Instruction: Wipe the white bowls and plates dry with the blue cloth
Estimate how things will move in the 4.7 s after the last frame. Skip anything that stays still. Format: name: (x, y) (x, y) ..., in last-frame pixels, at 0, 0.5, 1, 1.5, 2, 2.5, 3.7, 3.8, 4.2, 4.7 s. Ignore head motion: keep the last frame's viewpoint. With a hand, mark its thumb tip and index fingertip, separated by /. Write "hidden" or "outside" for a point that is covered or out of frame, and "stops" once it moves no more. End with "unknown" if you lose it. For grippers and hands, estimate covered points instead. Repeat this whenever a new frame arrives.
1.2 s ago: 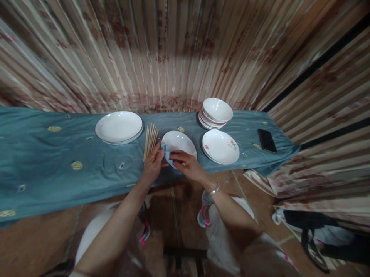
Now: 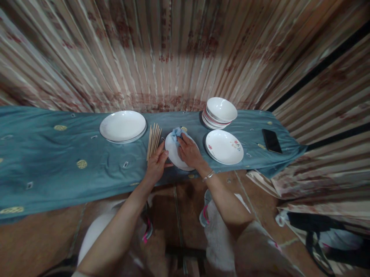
blue cloth: (176, 136) (185, 140) (188, 154) (185, 162) (176, 162) (170, 153) (184, 137) (185, 138) (188, 147) (192, 160)
right hand: (179, 148)/(175, 138) (189, 152)/(185, 149) (191, 158)/(191, 162) (187, 164)/(187, 168) (180, 166)/(176, 168) (174, 161)/(167, 149) (186, 139)/(182, 139) (188, 140)/(185, 141) (191, 145)/(192, 148) (194, 154)/(195, 158)

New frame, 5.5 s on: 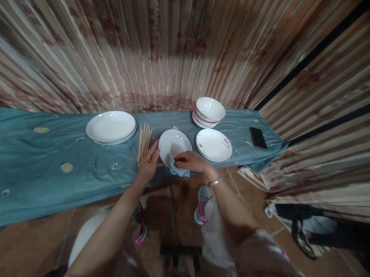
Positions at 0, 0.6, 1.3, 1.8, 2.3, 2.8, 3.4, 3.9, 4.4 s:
plain white plate: (175, 149) (175, 150) (174, 150) (175, 149) (171, 153) (168, 142) (168, 142) (164, 143) (161, 143)
blue cloth: (177, 167) (165, 157) (171, 152) (172, 158) (175, 154) (197, 118) (155, 132) (173, 125) (182, 131)
left hand: (161, 149)/(159, 141) (161, 149)/(158, 141) (160, 149)/(159, 142) (162, 154)/(156, 142) (164, 160)/(163, 152) (163, 146)/(158, 149) (151, 139)/(153, 138) (147, 137)/(154, 139) (141, 139)/(148, 139)
right hand: (176, 165)/(173, 166) (167, 156)/(162, 153) (175, 154)/(169, 151) (170, 164)/(164, 161) (174, 161)/(166, 158) (197, 125)/(195, 110) (159, 145)/(151, 130) (175, 138)/(176, 122) (182, 138)/(184, 127)

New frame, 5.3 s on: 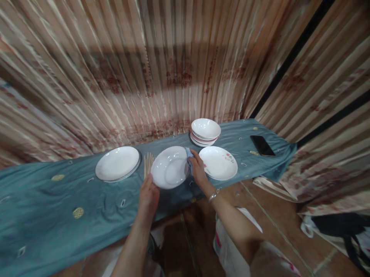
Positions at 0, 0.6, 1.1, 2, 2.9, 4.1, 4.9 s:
blue cloth: (189, 155) (184, 152) (178, 153) (168, 156) (182, 151) (183, 172) (176, 181)
right hand: (191, 158)/(187, 150) (187, 158)/(182, 149) (182, 163)/(179, 149) (169, 169)/(166, 153) (184, 158)/(182, 148) (185, 171)/(183, 163) (180, 186)/(176, 179)

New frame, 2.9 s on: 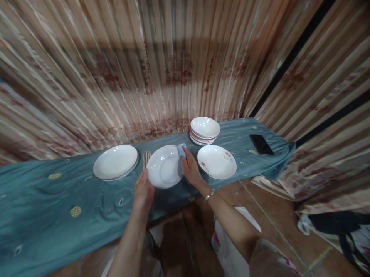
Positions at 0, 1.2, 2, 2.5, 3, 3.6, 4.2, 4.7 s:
plain white plate: (165, 166) (163, 167) (163, 166) (165, 167) (167, 165) (169, 164) (171, 163) (173, 164)
blue cloth: (181, 150) (182, 171) (175, 179) (161, 179) (156, 175) (161, 167) (156, 167) (163, 152)
left hand: (148, 166)/(152, 166) (146, 170)/(149, 162) (149, 169)/(151, 162) (150, 167)/(153, 161) (151, 171)/(153, 166) (157, 168)/(158, 166) (159, 170)/(158, 161) (164, 168)/(162, 168)
right hand: (183, 157)/(182, 147) (185, 169)/(182, 162) (179, 185)/(175, 178) (170, 186)/(162, 182) (161, 181)/(155, 177) (166, 171)/(158, 165) (161, 176)/(154, 168) (170, 161)/(163, 152)

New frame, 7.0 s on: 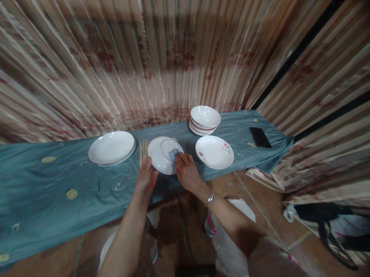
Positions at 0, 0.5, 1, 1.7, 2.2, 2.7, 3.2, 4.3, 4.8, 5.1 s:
blue cloth: (173, 156) (169, 156) (163, 152) (165, 145) (173, 144) (177, 151) (173, 157) (164, 139) (174, 143) (181, 148)
right hand: (177, 163)/(172, 158) (173, 166)/(167, 157) (169, 162)/(164, 152) (169, 151)/(165, 143) (176, 151)/(173, 144) (180, 157)/(175, 153) (176, 164)/(172, 158) (168, 145)/(164, 138) (178, 144)/(173, 142) (183, 151)/(178, 148)

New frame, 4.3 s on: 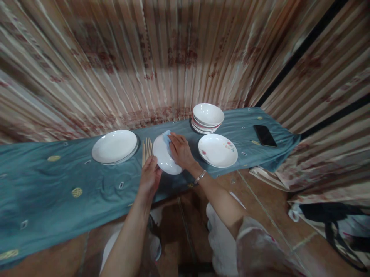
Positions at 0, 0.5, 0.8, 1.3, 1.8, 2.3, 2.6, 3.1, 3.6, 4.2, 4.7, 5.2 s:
plain white plate: (169, 154) (169, 155) (168, 155) (167, 155) (170, 155) (176, 144) (180, 153) (201, 149) (217, 149) stops
blue cloth: (166, 138) (177, 141) (183, 147) (181, 159) (171, 159) (185, 144) (202, 141) (227, 141) (240, 142) stops
left hand: (159, 156)/(159, 156) (157, 155)/(158, 155) (155, 155)/(156, 153) (153, 155)/(155, 152) (156, 154)/(157, 152) (165, 153)/(167, 152) (153, 155)/(152, 152) (184, 159)/(180, 152) (203, 156)/(200, 151) stops
right hand: (170, 143)/(166, 136) (180, 143)/(176, 141) (185, 149)/(181, 147) (174, 173)/(180, 154) (176, 171)/(171, 157) (189, 153)/(185, 141) (200, 145)/(198, 147) (223, 141)/(219, 145) (236, 143)/(237, 146) stops

